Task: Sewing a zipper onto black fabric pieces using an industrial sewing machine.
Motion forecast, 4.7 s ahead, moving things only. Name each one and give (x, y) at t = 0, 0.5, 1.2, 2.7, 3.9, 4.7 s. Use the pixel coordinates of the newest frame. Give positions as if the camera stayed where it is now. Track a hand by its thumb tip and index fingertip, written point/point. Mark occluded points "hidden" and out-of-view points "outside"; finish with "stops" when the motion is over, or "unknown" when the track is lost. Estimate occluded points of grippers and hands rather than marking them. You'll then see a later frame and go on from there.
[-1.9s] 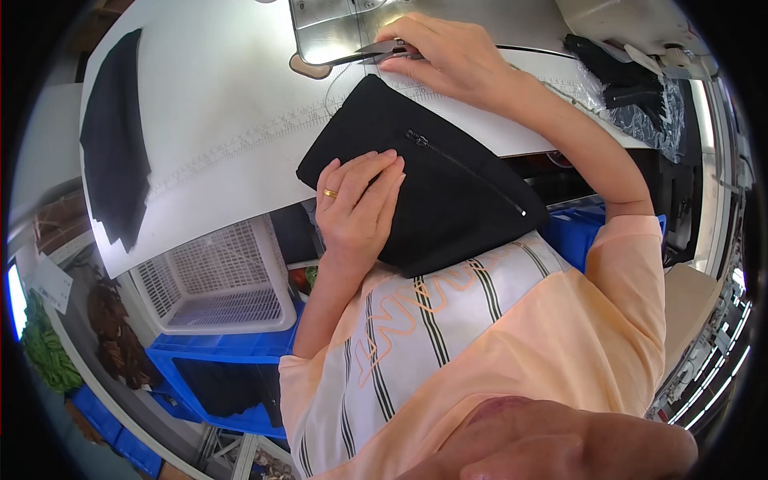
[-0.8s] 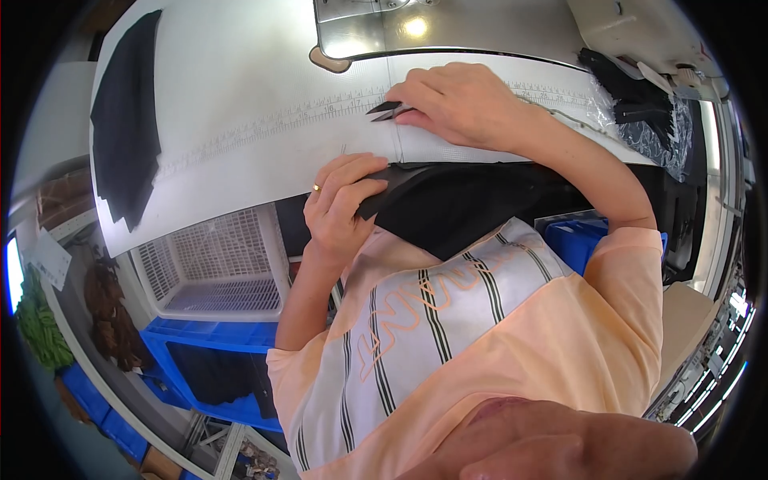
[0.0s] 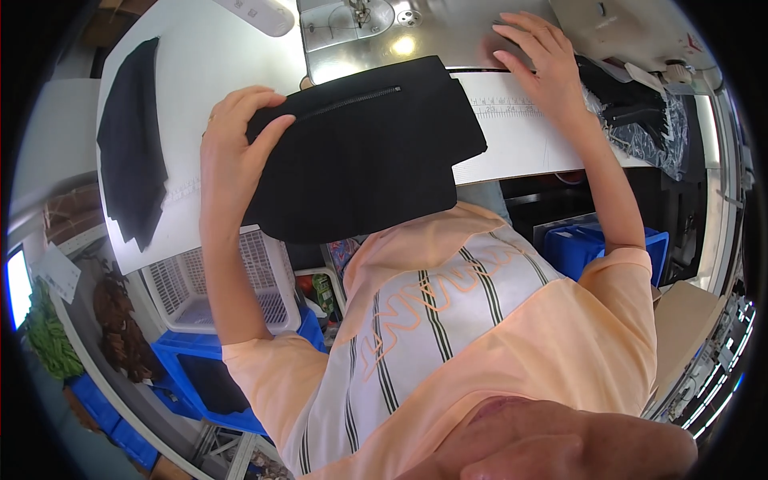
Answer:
black fabric panel with sewn zipper: (360, 150) (355, 152) (356, 106) (214, 376) hidden hidden
metal thread snips: (504, 48) outside stops
black fabric panel with slot: hidden hidden hidden hidden (134, 130) (254, 155)
left hand: (284, 117)/(268, 89) (314, 125)/(309, 104) (277, 86)/(280, 85) (206, 412)/(199, 404) (156, 126)/(148, 132) (287, 174)/(274, 187)
right hand: (504, 49)/(499, 23) (429, 83)/(412, 51) (412, 12)/(422, 20) (413, 9)/(397, 9) (527, 53)/(515, 28) (478, 58)/(476, 30)

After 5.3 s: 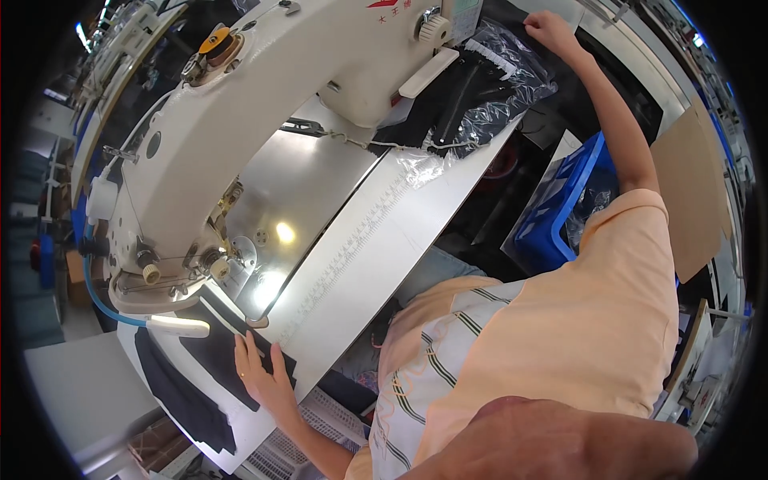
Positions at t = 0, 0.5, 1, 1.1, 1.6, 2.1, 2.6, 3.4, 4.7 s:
black rectangular fabric strip: hidden (351, 187) (320, 296) (317, 297) (320, 300) (324, 281) (344, 306) (328, 305) (338, 292)
left hand: (271, 347)/(246, 333) (302, 328)/(262, 314) (319, 354)/(311, 346) (310, 352)/(304, 345) (304, 340)/(296, 331) (338, 354)/(321, 339) (319, 333)/(295, 326) (299, 305)/(275, 290) (292, 293)/(285, 282)
right hand: (528, 25)/(527, 18) (392, 173)/(379, 171) (390, 296)/(356, 281) (381, 281)/(351, 268) (348, 254)/(348, 246) (371, 351)/(320, 317) (415, 312)/(413, 307) (453, 144)/(431, 136) (299, 268)/(281, 257)

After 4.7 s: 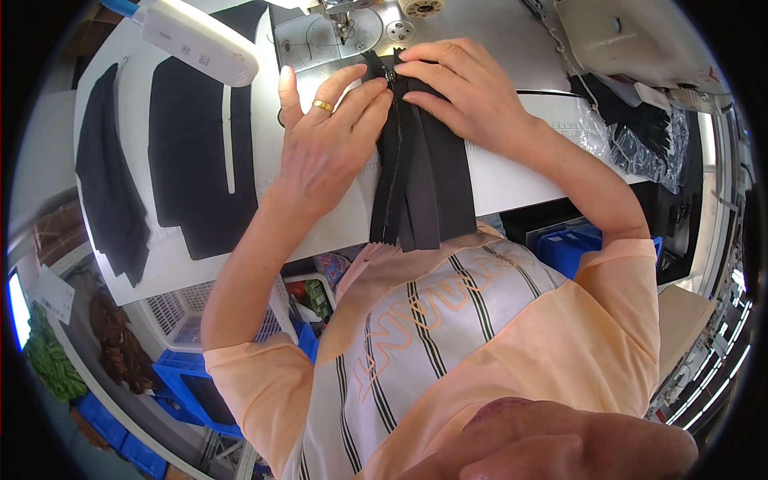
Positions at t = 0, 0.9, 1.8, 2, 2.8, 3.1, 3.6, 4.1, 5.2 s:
black fabric panel with slot: (202, 150) (202, 150) (202, 150) (202, 150) (202, 150) (202, 150) (202, 150) (202, 150) (177, 158)
black rectangular fabric strip: (437, 162) (436, 157) (435, 137) (437, 136) (434, 136) (435, 153) (437, 159) (443, 162) (478, 142)
black zipper: (395, 154) (388, 155) (402, 147) (403, 148) (399, 145) (395, 147) (394, 146) (404, 144) (448, 130)
left hand: (370, 119)/(379, 100) (359, 121)/(369, 107) (349, 93)/(366, 86) (351, 92)/(368, 83) (392, 134)/(365, 86) (384, 136)/(362, 88) (382, 141)/(365, 88) (345, 80)/(327, 49) (231, 231)/(210, 199)
right hand: (409, 100)/(406, 71) (405, 106)/(395, 76) (436, 231)/(418, 215) (433, 231)/(415, 215) (424, 237)/(407, 211) (410, 107)/(402, 77) (398, 113)/(388, 84) (405, 111)/(399, 80) (455, 95)/(446, 68)

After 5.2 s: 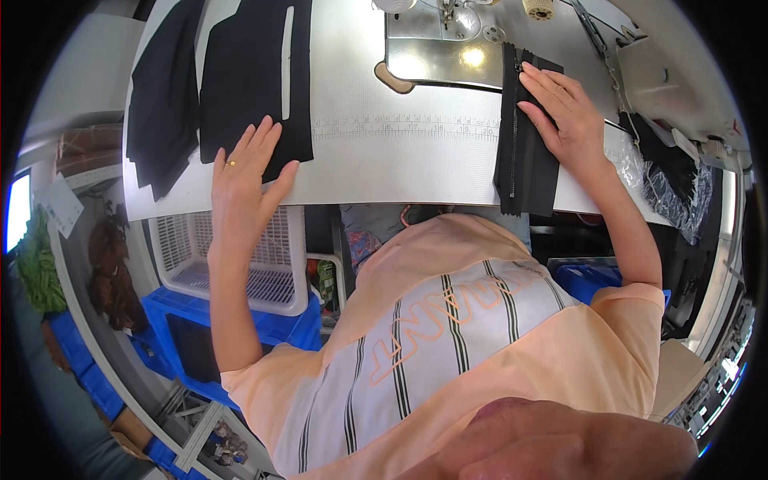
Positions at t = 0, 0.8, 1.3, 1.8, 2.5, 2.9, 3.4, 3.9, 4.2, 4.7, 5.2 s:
black fabric panel with slot: (256, 82) (311, 134) (414, 135) (411, 118) (414, 112) (412, 124) (411, 128) (411, 129) (411, 129) (410, 126) (418, 133)
black rectangular fabric strip: (536, 146) (545, 153) (561, 156) (559, 155) (505, 158) stops
black zipper: (514, 130) (524, 133) (541, 137) (540, 137) (460, 115) (462, 122) (460, 125) (460, 124) stops
left hand: (286, 165)/(276, 128) (291, 227)/(310, 199) (423, 218)/(437, 194) (420, 205)/(441, 176) (412, 224)/(445, 193) (415, 224)/(443, 199) (414, 226)/(443, 201) (415, 224)/(442, 203) (415, 224)/(442, 202) (409, 232)/(446, 198) (444, 93)/(453, 65)
right hand: (524, 102)/(524, 76) (538, 108)/(539, 83) (556, 112)/(561, 90) (553, 112)/(559, 88) (484, 98)/(480, 78) (489, 102)/(486, 77) (490, 101)/(487, 78) (491, 101)/(486, 77) (489, 102)/(482, 73) (489, 103)/(481, 72) (482, 99)/(480, 79)

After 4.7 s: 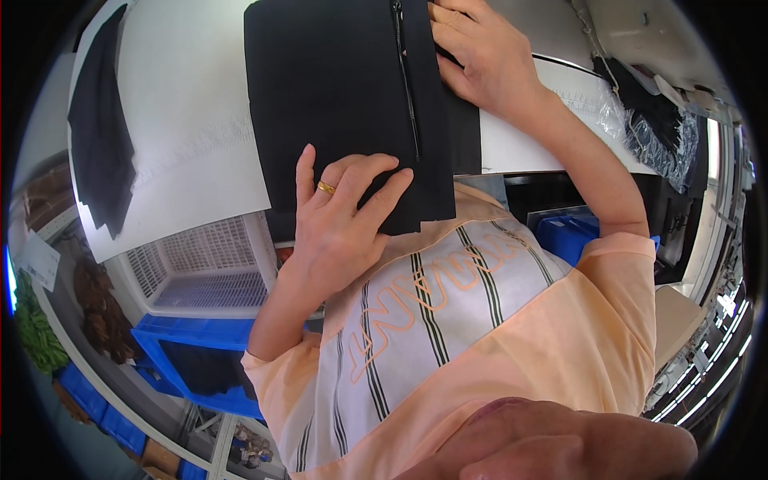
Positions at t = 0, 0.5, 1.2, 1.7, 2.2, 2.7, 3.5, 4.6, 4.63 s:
black fabric panel with slot: (348, 101) (363, 103) (363, 109) (363, 103) (364, 104) (364, 110) (363, 105) (358, 84) (358, 83)
black rectangular fabric strip: (463, 125) (462, 126) (461, 127) (462, 126) (460, 127) (463, 127) (464, 125) (460, 107) (460, 105)
black zipper: (408, 84) (406, 82) (407, 86) (408, 86) (407, 86) (409, 89) (408, 84) (403, 63) (403, 61)
left hand: (367, 219)/(402, 175) (383, 57)/(389, 24) (388, 49)/(392, 18) (395, 58)/(395, 24) (392, 53)/(393, 23) (388, 52)/(386, 21) (387, 51)/(396, 19) (392, 42)/(385, 3) (392, 42)/(385, 3)

